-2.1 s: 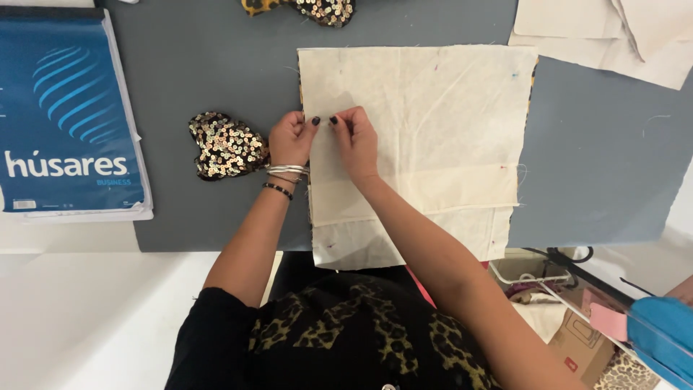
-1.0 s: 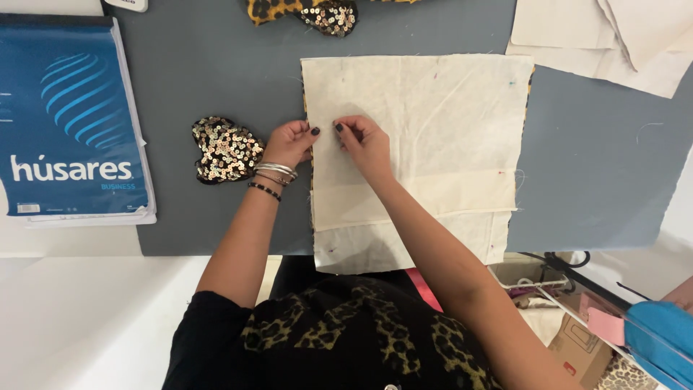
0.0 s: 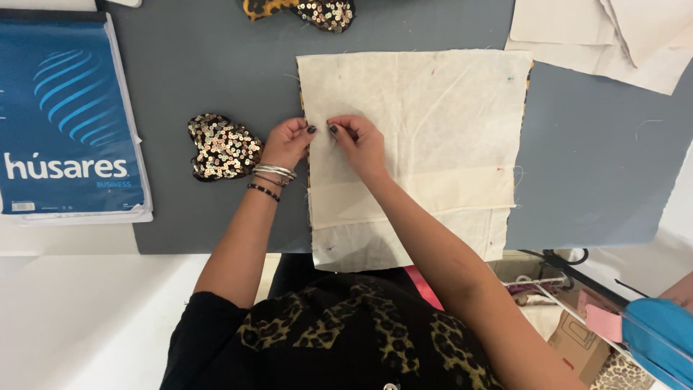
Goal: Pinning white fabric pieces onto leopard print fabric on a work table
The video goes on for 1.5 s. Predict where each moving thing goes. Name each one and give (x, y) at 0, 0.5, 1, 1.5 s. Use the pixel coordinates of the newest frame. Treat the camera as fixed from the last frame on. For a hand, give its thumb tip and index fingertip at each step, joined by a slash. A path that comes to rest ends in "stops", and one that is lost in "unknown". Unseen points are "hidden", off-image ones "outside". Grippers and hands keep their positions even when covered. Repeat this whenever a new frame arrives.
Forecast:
small sewing pin: (327, 125) (330, 124) (330, 125) (344, 125)
right hand: (334, 125)/(331, 123) (339, 125)/(334, 122) (339, 125)/(334, 123) (354, 134)/(350, 127)

